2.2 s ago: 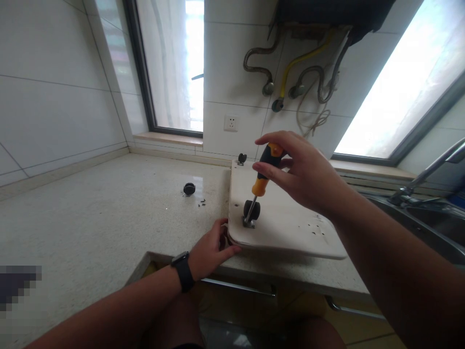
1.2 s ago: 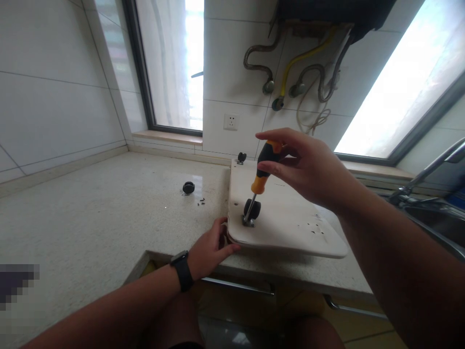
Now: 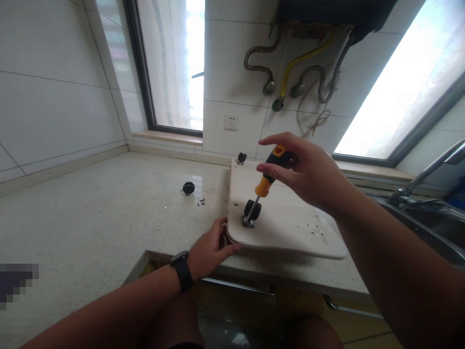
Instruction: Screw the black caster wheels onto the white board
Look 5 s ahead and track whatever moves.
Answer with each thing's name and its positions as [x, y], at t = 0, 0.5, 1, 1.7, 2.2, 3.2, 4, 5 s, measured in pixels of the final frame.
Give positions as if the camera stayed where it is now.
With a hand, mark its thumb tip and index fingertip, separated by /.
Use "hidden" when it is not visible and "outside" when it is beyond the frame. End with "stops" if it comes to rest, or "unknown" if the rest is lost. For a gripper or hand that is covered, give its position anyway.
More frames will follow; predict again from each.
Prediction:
right hand: [256, 166]/[257, 146] [256, 167]/[258, 150] [258, 166]/[260, 153] [270, 165]/[258, 139] [265, 164]/[260, 142] [263, 164]/[262, 146] [260, 167]/[257, 147] [264, 171]/[254, 148]

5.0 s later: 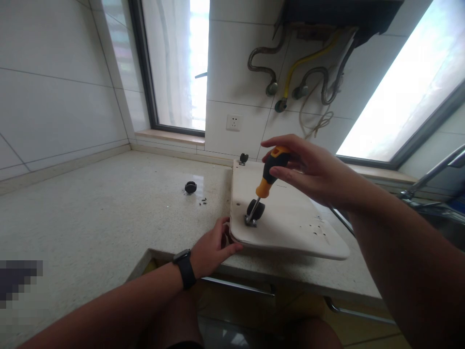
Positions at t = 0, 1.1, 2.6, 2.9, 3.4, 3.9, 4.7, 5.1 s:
right hand: [269, 170]/[259, 147] [273, 168]/[257, 142] [261, 163]/[273, 159] [273, 160]/[263, 136] [266, 159]/[267, 148] [262, 159]/[273, 161] [247, 157]/[256, 149] [259, 158]/[252, 138]

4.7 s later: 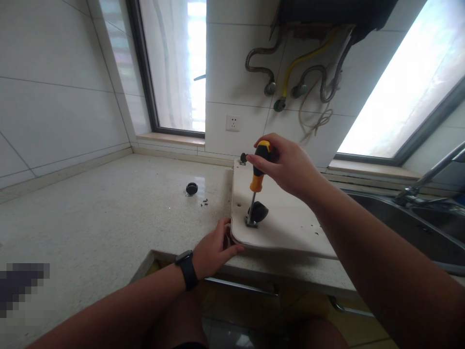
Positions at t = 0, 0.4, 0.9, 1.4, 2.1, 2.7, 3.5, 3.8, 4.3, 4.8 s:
yellow and black screwdriver: [257, 180] [257, 181] [260, 179] [261, 181] [262, 181] [261, 184] [262, 183] [259, 184] [259, 183] [267, 183]
right hand: [246, 157]/[254, 149] [257, 158]/[250, 139] [257, 155]/[255, 144] [255, 158]/[265, 148] [249, 164]/[265, 151] [253, 159]/[260, 151] [253, 166]/[265, 146] [254, 169]/[257, 146] [258, 174]/[256, 137] [260, 172]/[270, 147]

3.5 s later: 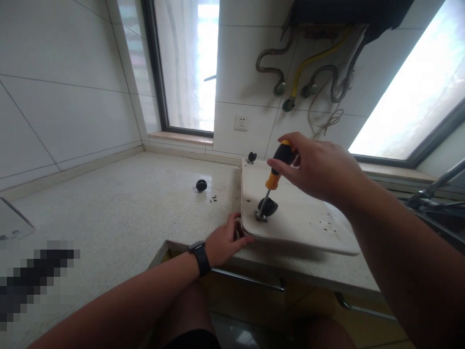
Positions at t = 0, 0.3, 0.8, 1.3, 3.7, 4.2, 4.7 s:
yellow and black screwdriver: [274, 178] [272, 179] [272, 178] [280, 178] hidden [377, 282] [371, 286]
white board: [291, 206] [293, 205] [294, 206] [298, 204] [306, 203] stops
small dark screw: hidden hidden hidden hidden [221, 206] [294, 272] [295, 278]
left hand: [254, 239]/[245, 215] [253, 239]/[245, 216] [253, 238]/[246, 215] [252, 237]/[245, 215] [233, 207]/[229, 207] [293, 271]/[291, 265] [296, 285]/[297, 277]
right hand: [266, 162]/[278, 144] [268, 164]/[270, 144] [272, 169]/[270, 135] [273, 167]/[283, 144] unknown

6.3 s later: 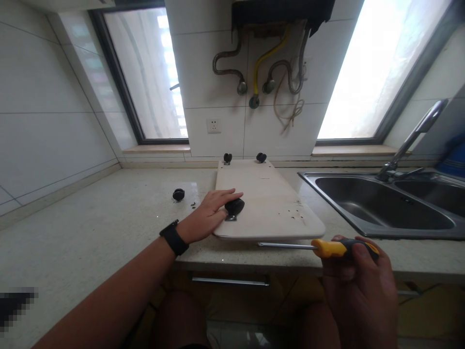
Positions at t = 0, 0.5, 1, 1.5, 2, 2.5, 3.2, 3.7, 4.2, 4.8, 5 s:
yellow and black screwdriver: [325, 249] [325, 236] [315, 222] [270, 187] [258, 188] [256, 186] [248, 175] [225, 173] [218, 173] [205, 175] [205, 175]
white board: [259, 199] [255, 197] [244, 203] [239, 207] [239, 208] [237, 207] [234, 206] [231, 205] stops
black caster wheel: [234, 207] [227, 203] [206, 206] [207, 207] [207, 207] [205, 206] [203, 206] stops
small dark screw: [256, 244] [264, 230] [252, 229] [214, 211] [208, 214] [208, 213] [211, 208] [200, 208] [197, 208] hidden hidden
left hand: [223, 211]/[241, 195] [229, 214]/[231, 197] [206, 216]/[209, 198] [203, 215]/[204, 193] [208, 219]/[201, 195] unknown
right hand: [352, 243]/[360, 240] [349, 231]/[357, 231] [332, 206]/[347, 202] [281, 172]/[298, 165] [265, 174]/[283, 164] [263, 173]/[280, 163] [252, 163]/[265, 148] [224, 164]/[233, 145] [219, 168]/[218, 143] [204, 174]/[195, 148] [199, 170]/[198, 149]

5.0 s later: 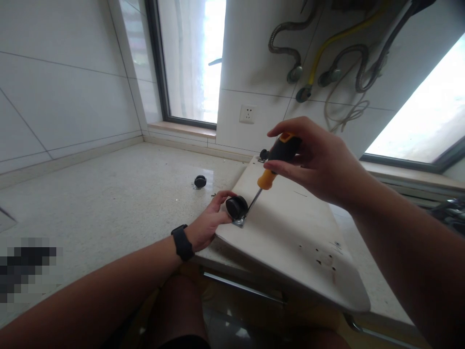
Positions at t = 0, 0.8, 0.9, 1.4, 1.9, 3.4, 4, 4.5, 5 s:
left hand: [237, 220]/[235, 197] [240, 218]/[239, 200] [240, 217]/[237, 201] [239, 221]/[238, 198] [239, 224]/[239, 193] [227, 214]/[231, 195] stops
right hand: [265, 167]/[265, 139] [282, 158]/[265, 122] [277, 159]/[264, 127] [274, 156]/[255, 128] [268, 155]/[253, 130] [284, 161]/[255, 129] [281, 159]/[256, 132] [274, 155]/[257, 123] [274, 155]/[257, 124]

